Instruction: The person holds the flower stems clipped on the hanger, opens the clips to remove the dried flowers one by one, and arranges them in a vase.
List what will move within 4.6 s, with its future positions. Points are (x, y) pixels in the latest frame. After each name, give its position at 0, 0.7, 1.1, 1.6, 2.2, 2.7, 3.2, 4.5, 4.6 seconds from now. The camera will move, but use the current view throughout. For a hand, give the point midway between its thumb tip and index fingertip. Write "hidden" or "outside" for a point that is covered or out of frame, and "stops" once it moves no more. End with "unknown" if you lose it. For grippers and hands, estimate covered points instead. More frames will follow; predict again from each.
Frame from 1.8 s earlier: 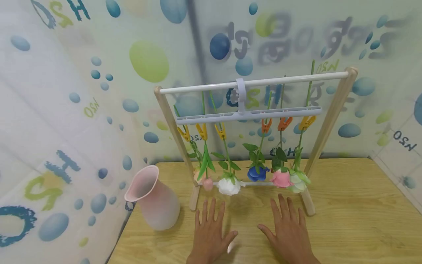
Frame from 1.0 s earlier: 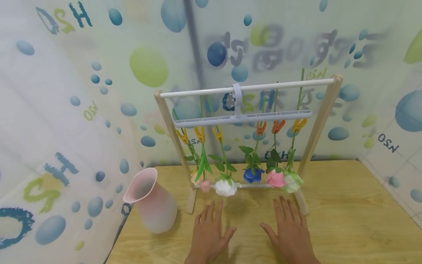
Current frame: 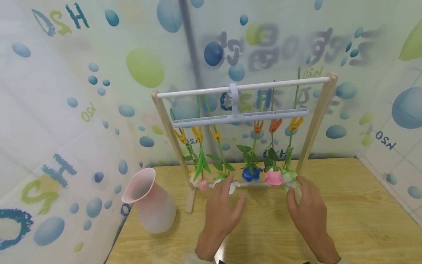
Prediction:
pale green rose: (288, 169) (288, 169) (288, 169) (285, 166) (287, 171) (283, 184) (283, 188) stops
left hand: (236, 185) (246, 168) (252, 161) (262, 153) (275, 140) (290, 133) stops
right hand: (291, 184) (287, 156) (286, 152) (281, 156) (280, 160) (281, 165) (283, 170) stops

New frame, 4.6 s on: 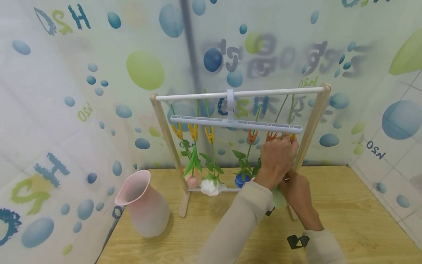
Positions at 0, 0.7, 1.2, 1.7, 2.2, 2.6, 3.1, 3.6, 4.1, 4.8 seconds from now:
pale green rose: (279, 194) (280, 197) (275, 204) (273, 209) (274, 218) (275, 222) (270, 204) stops
left hand: (287, 140) (289, 137) (287, 140) (250, 151) (239, 184) (250, 205) (253, 204) (250, 202) (248, 208) (244, 210)
right hand: (278, 176) (273, 182) (273, 188) (268, 191) (265, 199) (263, 202) (267, 207) (269, 206) (270, 202) (279, 178)

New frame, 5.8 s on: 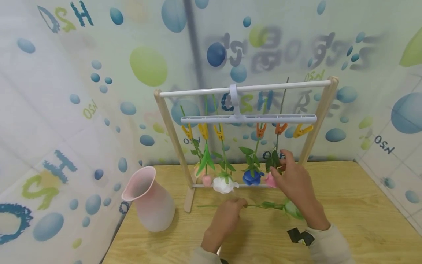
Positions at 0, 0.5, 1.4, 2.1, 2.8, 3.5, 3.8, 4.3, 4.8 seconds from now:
pale green rose: (272, 206) (266, 202) (252, 164) (203, 110) (168, 125) (158, 143) (159, 147) (151, 154) (151, 154)
pink rose: (272, 166) (276, 167) (276, 178) (274, 170) (273, 170) stops
left hand: (237, 208) (225, 205) (204, 179) (174, 145) (156, 158) (149, 178) (149, 179) (136, 170) (174, 154)

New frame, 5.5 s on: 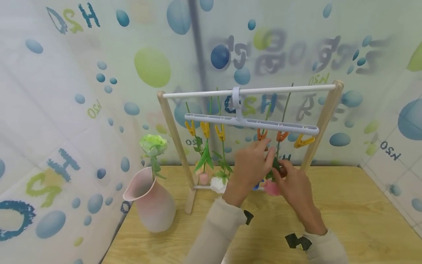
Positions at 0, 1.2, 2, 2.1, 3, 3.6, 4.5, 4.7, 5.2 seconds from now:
pink rose: (273, 175) (275, 181) (279, 190) (279, 191) (284, 195) (285, 195) (281, 193) (280, 187) (269, 166)
left hand: (269, 145) (281, 137) (282, 141) (283, 141) (279, 189) (276, 198) (264, 204) (258, 202) (241, 183)
right hand: (272, 167) (271, 171) (276, 184) (276, 185) (278, 196) (285, 201) (287, 180) (295, 170) (285, 170)

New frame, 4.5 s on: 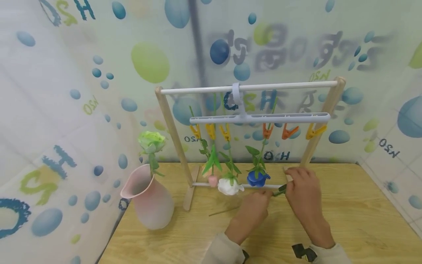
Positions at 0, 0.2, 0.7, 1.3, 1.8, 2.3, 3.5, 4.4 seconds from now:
pink rose: (280, 191) (279, 185) (268, 164) (255, 154) (223, 141) (167, 134) (145, 168) (143, 175)
blue rose: (258, 167) (258, 167) (258, 167) (258, 167) (248, 171) (252, 172) (251, 173) (246, 176)
left hand: (263, 201) (257, 199) (240, 181) (223, 168) (195, 155) (155, 151) (139, 175) (230, 152)
right hand: (287, 177) (295, 168) (285, 167) (254, 164) (248, 166) (251, 169) stops

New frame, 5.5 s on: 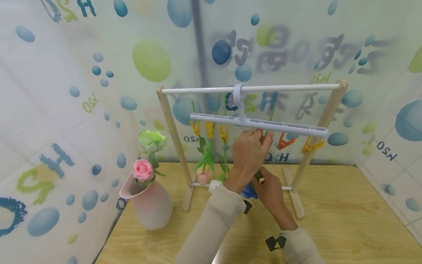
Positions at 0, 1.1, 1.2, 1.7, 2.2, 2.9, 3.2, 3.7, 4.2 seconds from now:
blue rose: (253, 185) (263, 190) (261, 188) (259, 189) (255, 185) (262, 181) (261, 176) (257, 167) (249, 157)
left hand: (264, 137) (256, 161) (256, 168) (249, 187) (244, 187) (244, 192) (242, 190) (238, 184) (226, 174)
right hand: (249, 177) (257, 187) (258, 188) (261, 188) (260, 186) (264, 178) (270, 173) (271, 171) (250, 173)

